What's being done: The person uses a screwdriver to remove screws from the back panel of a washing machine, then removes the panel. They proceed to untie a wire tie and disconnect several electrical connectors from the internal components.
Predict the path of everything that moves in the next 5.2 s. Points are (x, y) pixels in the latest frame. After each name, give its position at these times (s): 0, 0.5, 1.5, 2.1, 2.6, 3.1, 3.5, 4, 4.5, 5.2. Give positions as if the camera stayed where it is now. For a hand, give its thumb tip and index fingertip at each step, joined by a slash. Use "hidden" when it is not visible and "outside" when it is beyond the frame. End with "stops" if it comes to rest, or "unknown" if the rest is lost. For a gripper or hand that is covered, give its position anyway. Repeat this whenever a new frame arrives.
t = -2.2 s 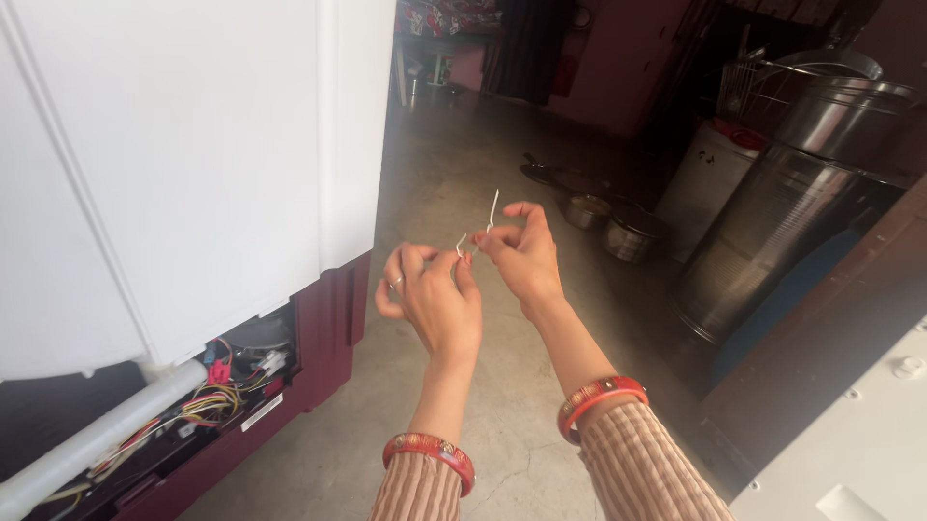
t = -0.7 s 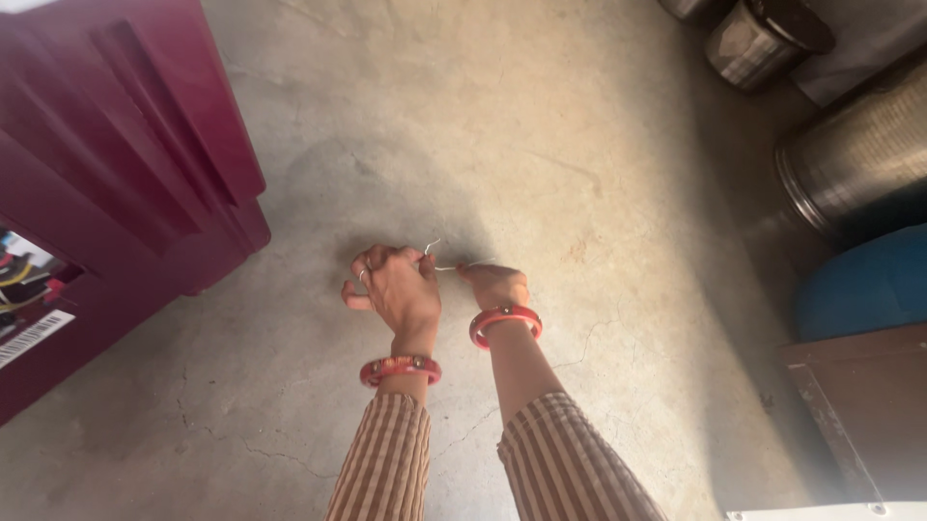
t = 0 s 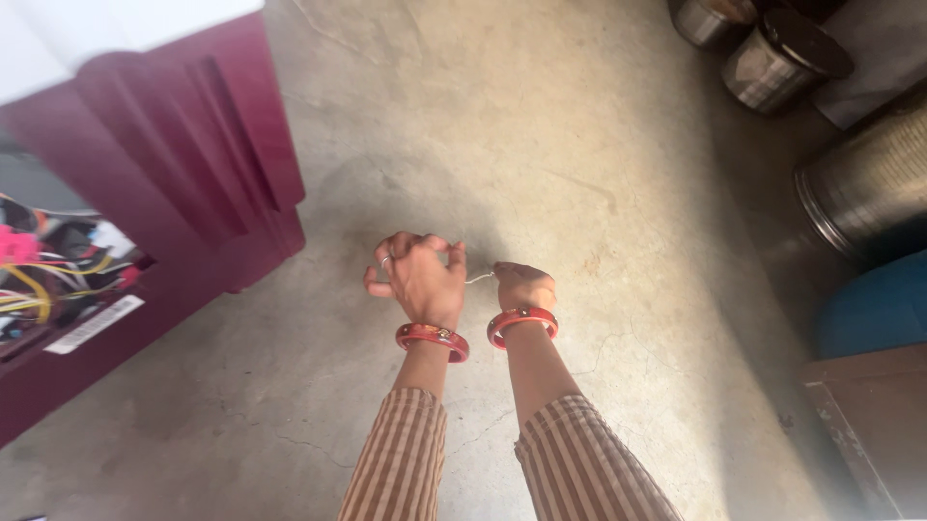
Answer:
white twist tie: (477, 278) (494, 302) stops
short wire harness with pink, white and black connectors: (32, 275) (32, 275) (32, 275) (84, 243) (124, 221) (85, 241) (72, 217) (72, 227) (100, 243) (62, 236)
left hand: (461, 252)/(450, 256) (460, 222)/(437, 227) outside outside outside outside outside outside outside outside
right hand: (500, 269)/(499, 266) (512, 223)/(513, 242) (111, 155)/(178, 194) outside/(13, 266) outside/(19, 238) (17, 316)/(30, 248) outside outside (33, 275)/outside outside

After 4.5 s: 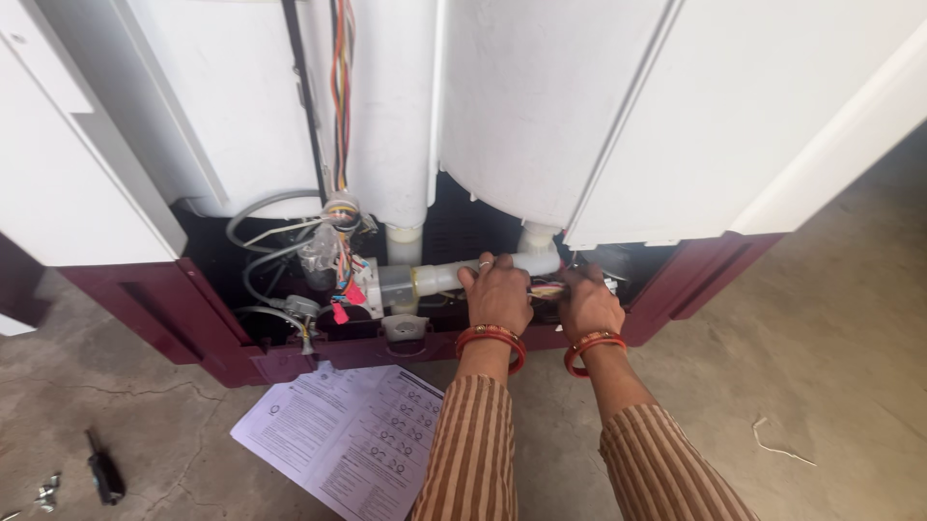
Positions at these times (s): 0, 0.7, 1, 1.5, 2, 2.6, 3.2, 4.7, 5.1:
short wire harness with pink, white and black connectors: (547, 289) (549, 280) (551, 277) (555, 303) (548, 350) (519, 327) (523, 338) (514, 392) (514, 392)
long multicoloured wire harness with plastic wrap and zip tie: (340, 220) (340, 220) (340, 220) (340, 220) (340, 220) (340, 220) (340, 220) (422, 227) (462, 233)
left hand: (522, 306)/(523, 293) (542, 298)/(542, 282) (545, 295)/(542, 273) (532, 305)/(530, 285) (542, 287)/(530, 302) (490, 229)/(486, 274) (482, 270)/(465, 277) (411, 264)/(395, 228) (441, 268)/(437, 237)
right hand: (565, 294)/(559, 272) (562, 289)/(561, 272) (568, 282)/(553, 257) (550, 310)/(552, 294) (540, 302)/(534, 290) (530, 282)/(521, 268) (502, 274)/(507, 282) (470, 256)/(463, 243) (474, 248)/(457, 234)

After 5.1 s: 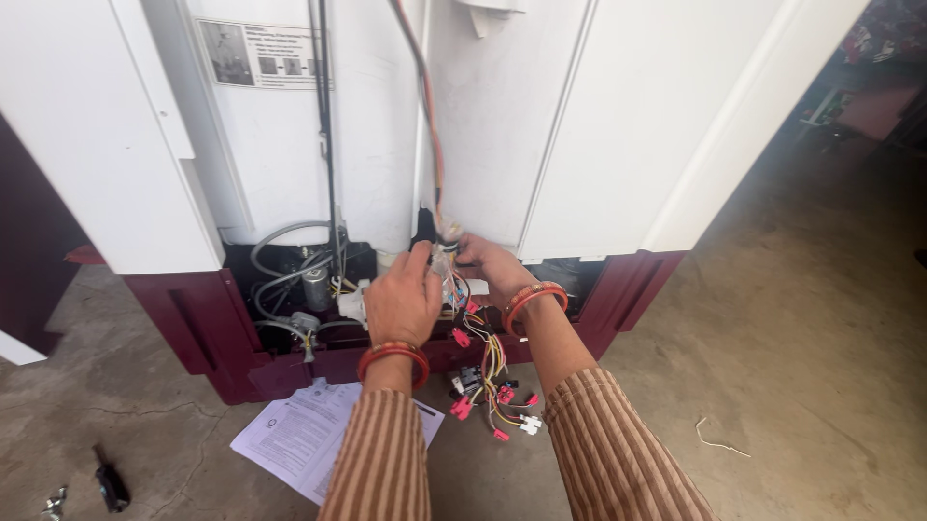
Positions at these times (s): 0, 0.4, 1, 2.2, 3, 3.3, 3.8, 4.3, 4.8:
long multicoloured wire harness with plastic wrap and zip tie: (448, 243) (467, 231) (492, 206) (495, 210) (486, 208) (464, 222) (463, 222) (485, 230) (476, 226)
left hand: (432, 270)/(428, 247) (451, 237)/(449, 229) (505, 222)/(483, 208) (495, 224)/(482, 196) (485, 217)/(473, 194) (462, 230)/(455, 206) (469, 222)/(459, 213) (487, 232)/(478, 212) (474, 228)/(480, 213)
right hand: (457, 256)/(443, 248) (468, 237)/(458, 231) (493, 215)/(483, 220) (566, 179)/(524, 210) (499, 212)/(503, 215) (476, 228)/(484, 233) (489, 221)/(491, 221) (508, 232)/(504, 233) (495, 231)/(497, 237)

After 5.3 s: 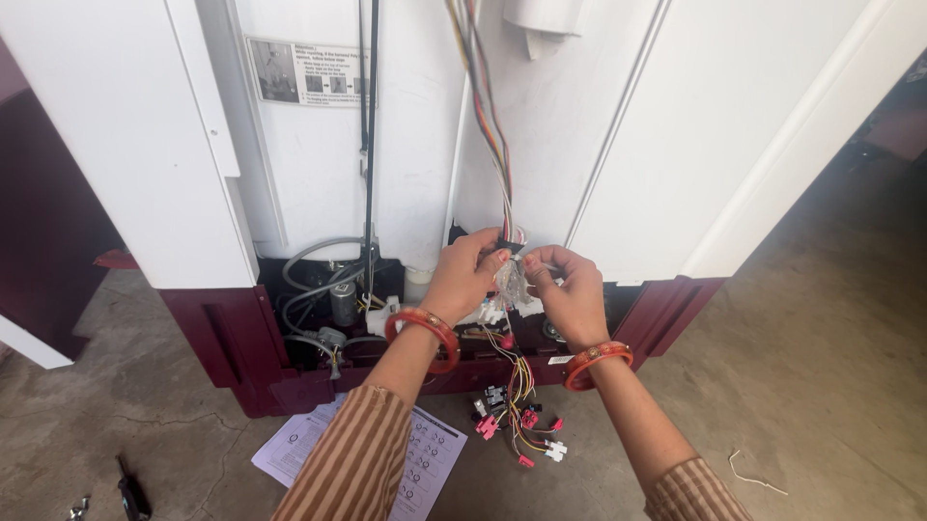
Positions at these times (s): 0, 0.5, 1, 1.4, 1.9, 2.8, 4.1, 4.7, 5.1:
short wire harness with pink, white and black connectors: (517, 405) (517, 405) (517, 405) (517, 405) (517, 405) (517, 405) (522, 400) (517, 416) (511, 424)
long multicoloured wire harness with plastic wrap and zip tie: (510, 252) (512, 248) (520, 252) (513, 253) (510, 250) (465, 254) (396, 267) stops
left hand: (508, 255)/(509, 235) (513, 256)/(517, 232) (512, 259)/(515, 236) (508, 261)/(513, 235) (503, 254)/(511, 232) (493, 294)/(457, 271) (499, 390)/(478, 368) (513, 394)/(499, 382) (499, 373)/(495, 372)
right hand: (527, 258)/(524, 263) (529, 254)/(525, 260) (530, 258)/(525, 264) (536, 263)/(541, 263) (520, 258)/(525, 249) (531, 319)/(536, 303) (529, 359)/(521, 369) (518, 348)/(512, 378) (518, 339)/(509, 369)

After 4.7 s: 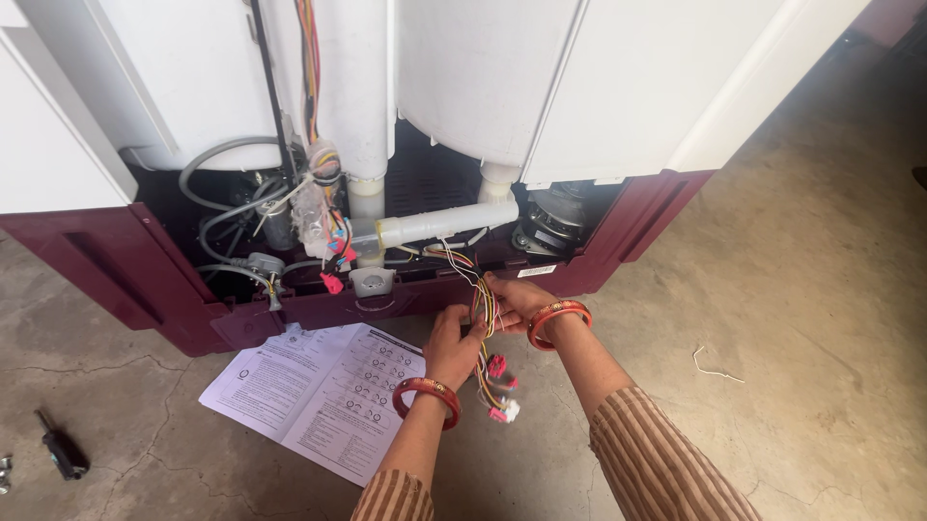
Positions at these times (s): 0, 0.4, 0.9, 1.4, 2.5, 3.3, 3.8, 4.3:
short wire harness with pink, white and black connectors: (487, 344) (480, 354) (486, 318) (519, 277) (464, 270) (487, 292) stops
long multicoloured wire harness with plastic wrap and zip tie: (323, 172) (323, 172) (323, 172) (323, 172) (323, 172) (323, 172) (323, 172) (355, 156)
left hand: (483, 321)/(468, 310) (466, 300)/(462, 299) (443, 239)/(474, 283) (444, 191)/(452, 210) (464, 253)/(452, 206) (440, 216)/(438, 211) (310, 205)/(293, 180) (322, 215)/(286, 194)
right hand: (487, 272)/(481, 304) (486, 262)/(477, 295) (510, 232)/(491, 248) (511, 216)/(485, 248) (476, 261)/(501, 238) (479, 206)/(476, 214) (471, 212)/(477, 213) (478, 218)/(489, 211)

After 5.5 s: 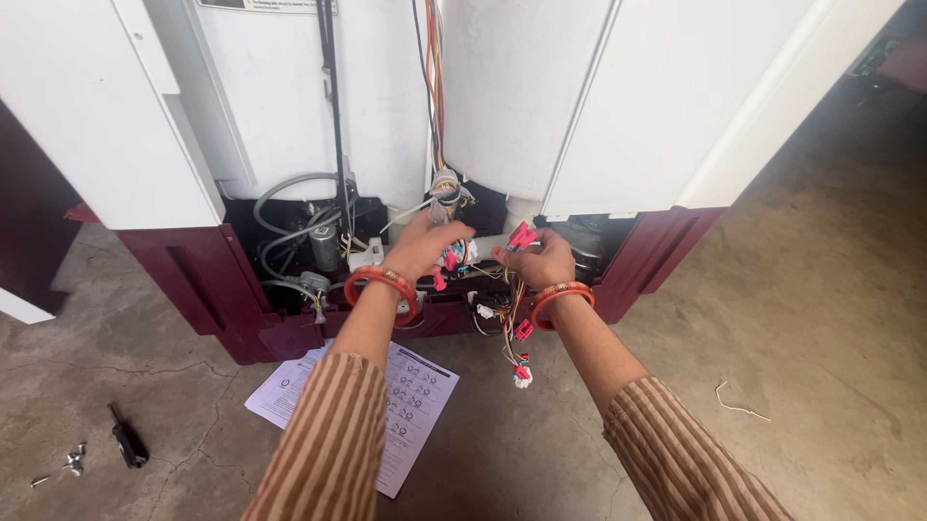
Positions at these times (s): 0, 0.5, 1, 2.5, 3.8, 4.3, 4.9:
short wire harness with pink, white and black connectors: (511, 307) (522, 305) (524, 304) (517, 294) (490, 290) (490, 271) (474, 258)
long multicoloured wire harness with plastic wrap and zip tie: (446, 194) (457, 193) (448, 189) (375, 175) stops
left hand: (466, 230)/(457, 223) (477, 230)/(472, 220) (482, 221)/(476, 205) (510, 276)/(489, 267) (497, 228)/(479, 230) (462, 225)/(455, 255) (473, 262)/(469, 239)
right hand: (497, 254)/(520, 244) (516, 250)/(512, 234) (519, 247)/(516, 234) (521, 222)/(519, 227) (514, 220)/(496, 233) (541, 217)/(522, 224) (520, 234)/(502, 217)

